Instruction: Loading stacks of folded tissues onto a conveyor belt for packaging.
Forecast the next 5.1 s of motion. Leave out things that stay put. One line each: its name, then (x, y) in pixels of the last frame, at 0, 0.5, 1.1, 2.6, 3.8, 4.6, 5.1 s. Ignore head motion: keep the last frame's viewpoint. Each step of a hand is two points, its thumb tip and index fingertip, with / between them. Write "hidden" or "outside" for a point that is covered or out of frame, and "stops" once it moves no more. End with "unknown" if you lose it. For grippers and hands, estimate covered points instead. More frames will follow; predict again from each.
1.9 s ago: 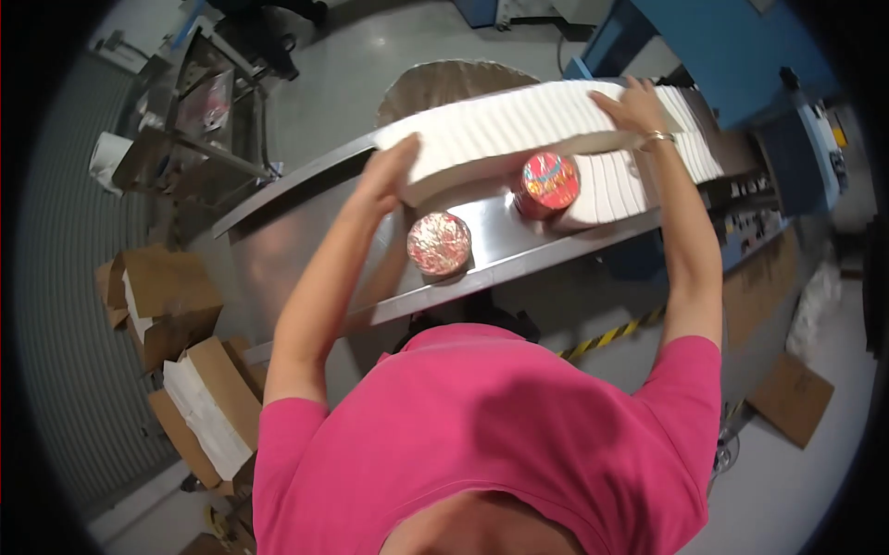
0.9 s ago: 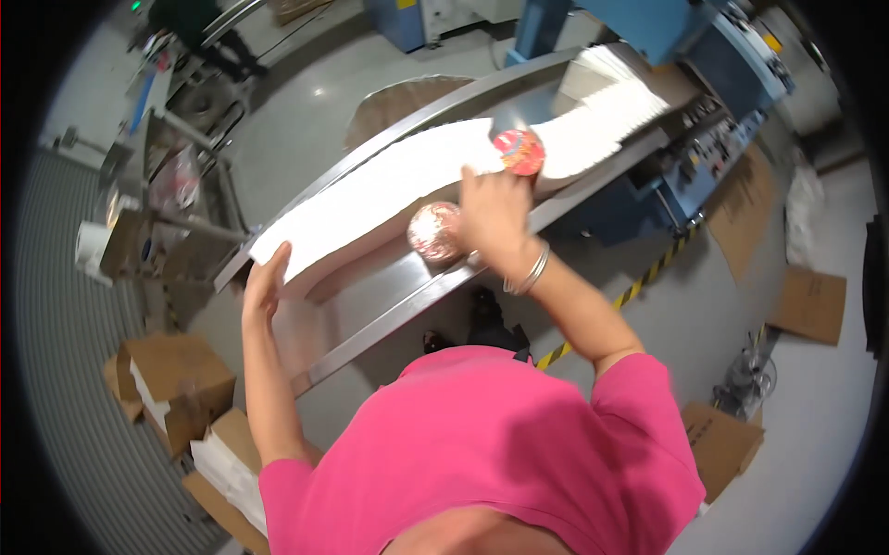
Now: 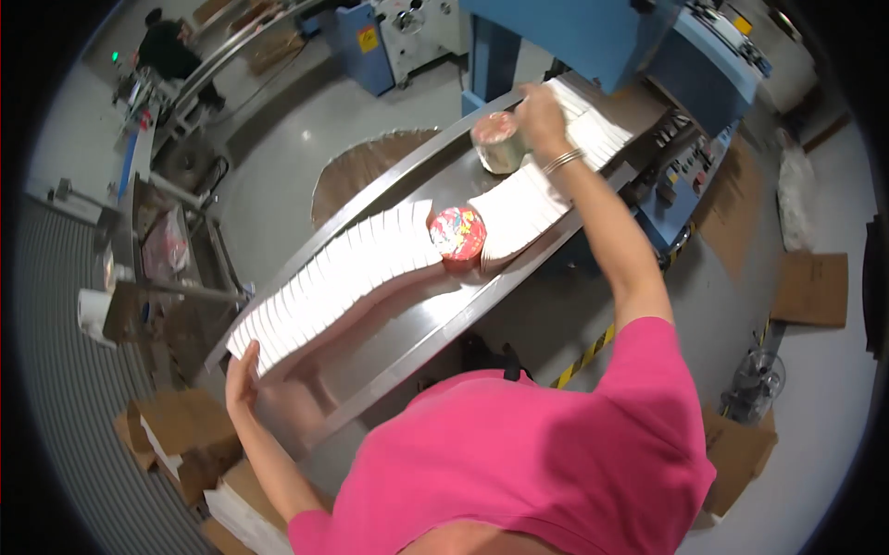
long row of folded white tissues: (333, 280) (334, 288) (335, 285) (240, 390) (168, 258) (129, 170) (121, 205)
left hand: (252, 344)/(254, 337) (250, 347)/(250, 340) (245, 335)/(256, 333) (239, 452)/(224, 440) (136, 297)/(132, 272) (114, 198)/(113, 194) (115, 234)/(115, 245)
right hand: (517, 108)/(518, 95) (495, 142)/(485, 124) (410, 220)/(444, 207) (298, 348)/(295, 321) (237, 275)/(247, 255) (153, 145)/(159, 133) (123, 179)/(125, 180)

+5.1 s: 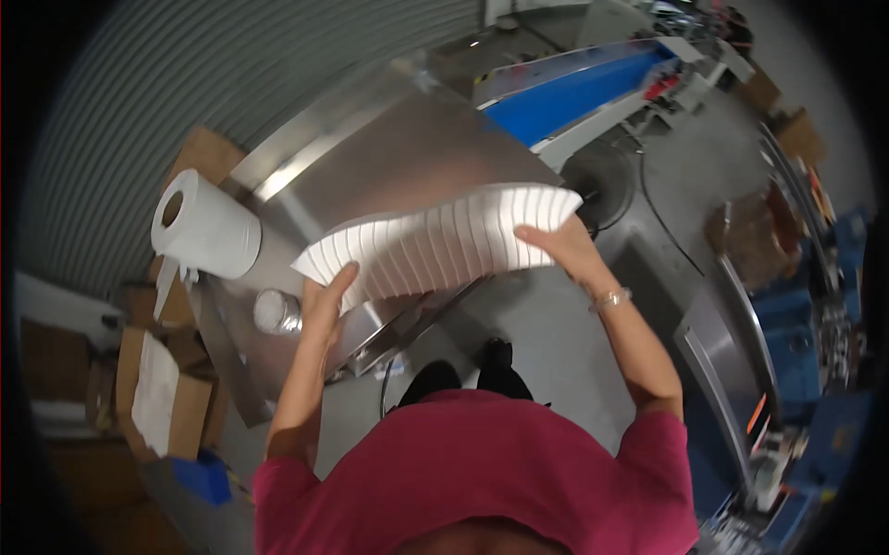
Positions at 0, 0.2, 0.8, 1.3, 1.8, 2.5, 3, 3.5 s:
long row of folded white tissues: (438, 243) (413, 227) (410, 202) (418, 199) (419, 202) (419, 204) (422, 196) (418, 214)
small stack of folded tissues: hidden hidden hidden hidden hidden (502, 129) (540, 87) (540, 87)
left hand: (351, 266)/(338, 243) (341, 251)/(342, 252) (340, 238)/(332, 245) (335, 254)/(319, 263) stops
right hand: (520, 231)/(523, 203) (473, 186)/(482, 183) (466, 147)/(472, 137) (478, 136)/(491, 147) (482, 130)/(483, 143) (498, 149)/(495, 144) (488, 127)/(481, 141) (512, 118)/(501, 134)

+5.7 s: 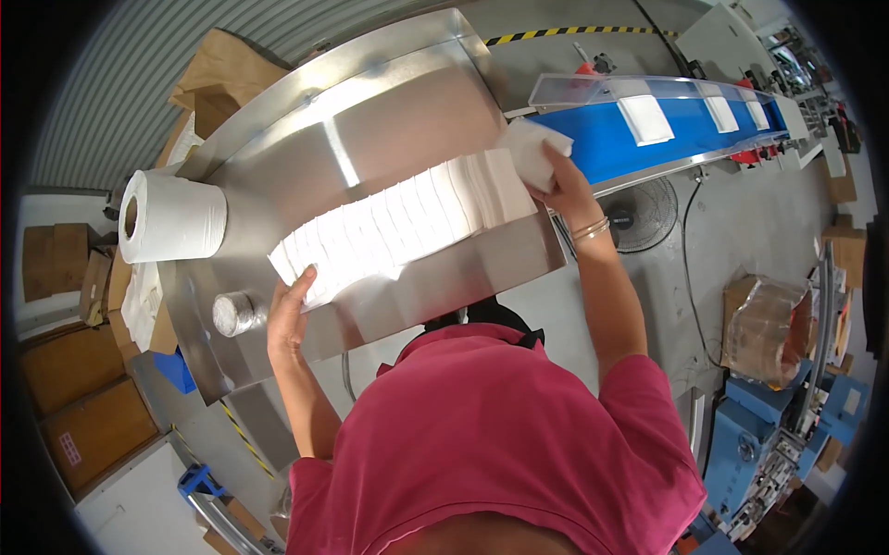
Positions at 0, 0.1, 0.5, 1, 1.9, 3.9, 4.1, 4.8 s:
long row of folded white tissues: (403, 222) (405, 221) (407, 219) (407, 219) (418, 213) (435, 206) (439, 203) (444, 202)
small stack of folded tissues: (533, 153) (538, 134) (554, 128) (554, 128) (554, 128) hidden hidden hidden
small stack of folded tissues: hidden hidden hidden (534, 139) (769, 117) (769, 117) (769, 117) hidden
small stack of folded tissues: hidden hidden hidden hidden (544, 134) (744, 117) stops
small stack of folded tissues: hidden hidden hidden hidden hidden (534, 166) (550, 138) (712, 117)
left hand: (311, 268)/(306, 256) (314, 267)/(309, 255) (319, 262)/(311, 249) (323, 261)/(316, 246) (337, 253)/(326, 241) (381, 243)/(360, 228) (385, 239)/(366, 225) (395, 231)/(369, 219)
right hand: (540, 155)/(526, 152) (541, 141)/(522, 146) (513, 154)/(493, 165) (539, 146)/(523, 148) (543, 158)/(533, 148) (520, 168)/(511, 168) (543, 151)/(529, 149) (544, 151)/(534, 147)

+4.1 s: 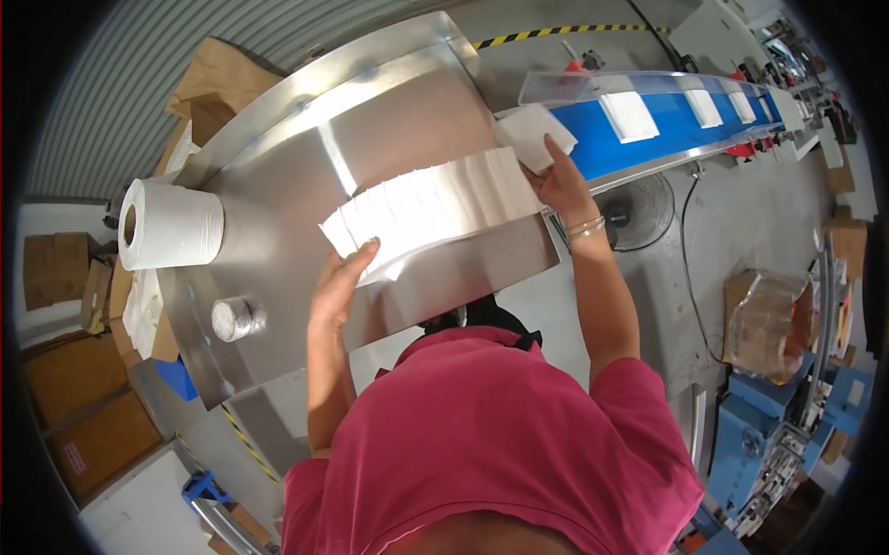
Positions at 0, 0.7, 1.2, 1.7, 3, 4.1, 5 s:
long row of folded white tissues: (431, 205) (435, 204) (445, 202) (442, 202) (449, 201) (461, 195) (463, 191)
small stack of folded tissues: (535, 136) (698, 105) (698, 105) (698, 105) (698, 105) hidden hidden
small stack of folded tissues: hidden (533, 140) (617, 119) (617, 119) (617, 119) (617, 119) hidden
small stack of folded tissues: hidden hidden hidden hidden (529, 150) (729, 103) (729, 103)
left hand: (377, 243)/(359, 230) (386, 235)/(362, 224) (399, 233)/(367, 221) (405, 229)/(373, 218) (415, 220)/(373, 224) (449, 206)/(404, 217) (456, 199)/(425, 204)
right hand: (534, 150)/(520, 148) (535, 151)/(526, 147) (516, 163)/(506, 156) (504, 169)/(494, 164) (534, 155)/(521, 159) (498, 177)/(490, 172) (487, 176)/(482, 165)

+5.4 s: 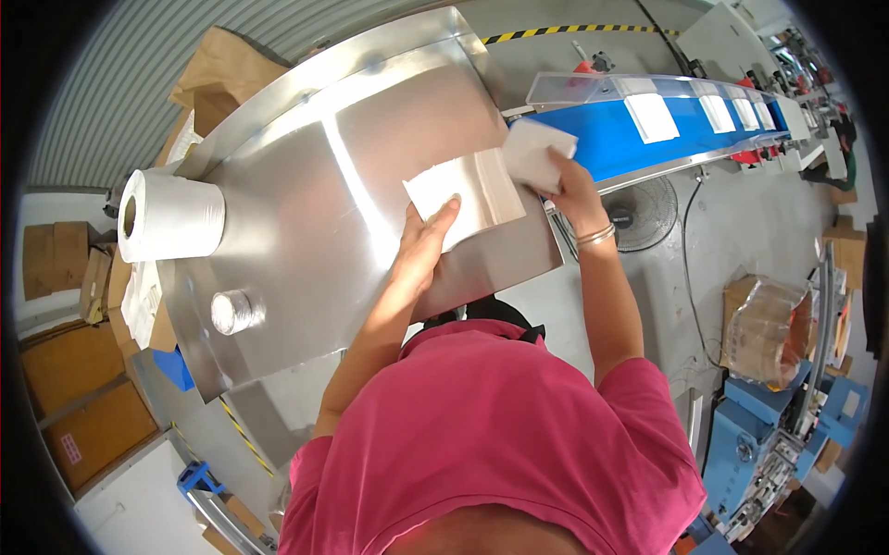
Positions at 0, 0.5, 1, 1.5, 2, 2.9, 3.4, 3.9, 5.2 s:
long row of folded white tissues: (464, 194) (472, 188) (478, 191) (468, 187) (466, 191) (468, 202) (471, 196) (517, 161) hidden
small stack of folded tissues: (538, 153) (706, 115) (706, 115) (706, 115) (706, 115) (706, 115) hidden hidden hidden
small stack of folded tissues: hidden hidden hidden hidden hidden (576, 125) (648, 121) (648, 121) hidden
left hand: (453, 200)/(425, 204) (467, 191)/(433, 194) (468, 194)/(435, 186) (471, 193)/(436, 190) (473, 195)/(448, 183) (459, 221)/(453, 195) (454, 222)/(444, 192) (470, 216)/(488, 185) (421, 299)/(410, 278)
right hand: (549, 158)/(544, 149) (499, 156)/(481, 164) (516, 157)/(497, 157) (488, 168)/(485, 169) (488, 183)/(484, 174) (578, 141)/(573, 148) (497, 200)/(480, 166) (542, 159)/(534, 151) (474, 157)/(470, 131)

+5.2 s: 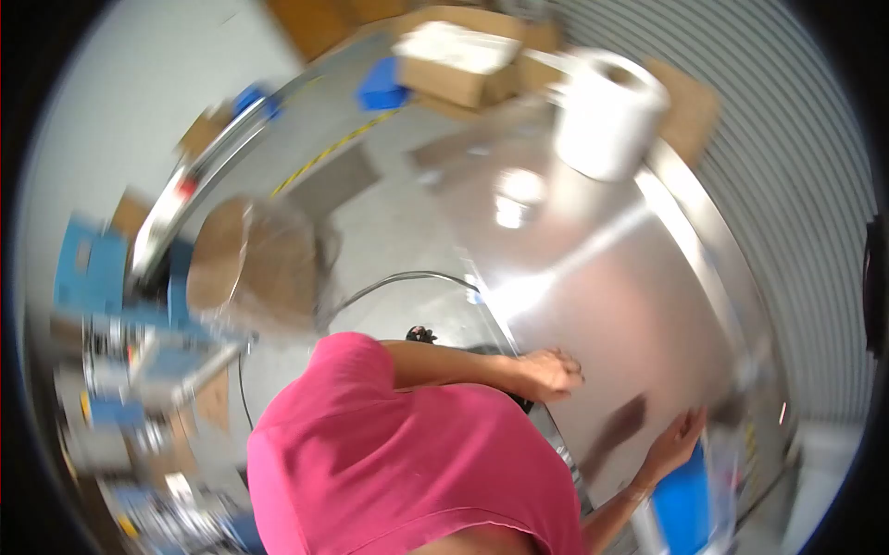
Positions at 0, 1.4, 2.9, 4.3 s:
waste bin with plastic liner: (257, 268) (257, 268) (254, 296) (226, 312)
left hand: (557, 394)/(573, 379) (289, 193)/(284, 193) (242, 347)/(248, 354) (221, 285)/(219, 292)
right hand: (681, 410)/(698, 400) (305, 139)/(310, 134) (198, 208)/(199, 203) (190, 202)/(195, 203)

